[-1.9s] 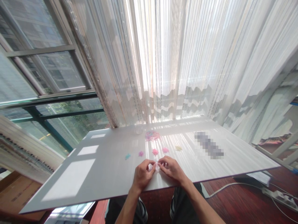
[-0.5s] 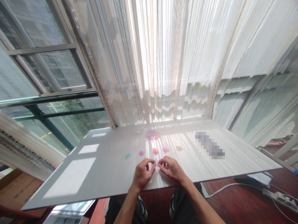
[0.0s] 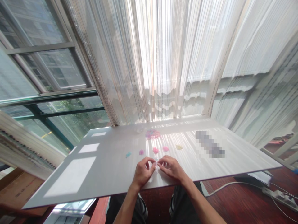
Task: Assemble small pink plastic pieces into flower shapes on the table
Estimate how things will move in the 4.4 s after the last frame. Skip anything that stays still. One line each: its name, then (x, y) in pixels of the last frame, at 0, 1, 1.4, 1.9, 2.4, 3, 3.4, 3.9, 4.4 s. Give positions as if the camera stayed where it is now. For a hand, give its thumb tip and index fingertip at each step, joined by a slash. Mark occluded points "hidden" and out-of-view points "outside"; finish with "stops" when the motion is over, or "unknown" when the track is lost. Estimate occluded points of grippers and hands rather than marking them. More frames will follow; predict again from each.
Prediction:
left hand: (155, 164)/(155, 164) (155, 165)/(154, 166) (156, 166)/(156, 166) (155, 165)/(154, 165) (130, 151)/(130, 151) (126, 156)/(128, 155) (128, 157)/(129, 152) (141, 161)/(142, 158) (150, 163)/(151, 165)

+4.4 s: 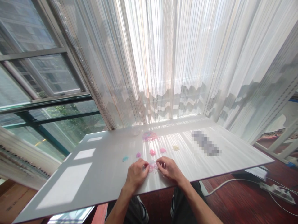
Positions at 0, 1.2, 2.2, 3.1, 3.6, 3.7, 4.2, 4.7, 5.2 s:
left hand: (148, 166)/(149, 167) (149, 163)/(149, 164) (150, 161)/(151, 164) (153, 165)/(154, 164) (153, 166)/(153, 166) (153, 166)/(153, 166) (153, 166)/(152, 167) (152, 166)/(152, 166) (129, 157)/(128, 157)

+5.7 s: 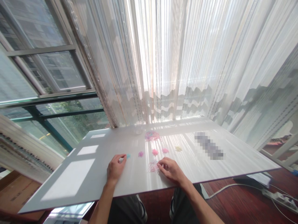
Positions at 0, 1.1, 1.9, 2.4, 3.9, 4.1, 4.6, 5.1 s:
left hand: (125, 157)/(126, 156) (148, 172)/(149, 173) (152, 164)/(151, 166) (154, 166)/(154, 168) (155, 168)/(156, 169) (155, 168)/(156, 169) (153, 166)/(153, 159) (158, 172)/(158, 162)
right hand: (159, 165)/(159, 169) (161, 165)/(158, 165) (159, 166)/(156, 163) (158, 166)/(157, 166) (160, 167)/(159, 168) (160, 168)/(158, 168) (163, 161)/(161, 162) (162, 163)/(159, 163)

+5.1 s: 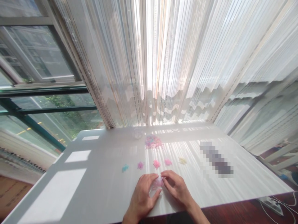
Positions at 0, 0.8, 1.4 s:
left hand: (159, 189)/(159, 177) (157, 187)/(157, 177) (155, 184)/(158, 183)

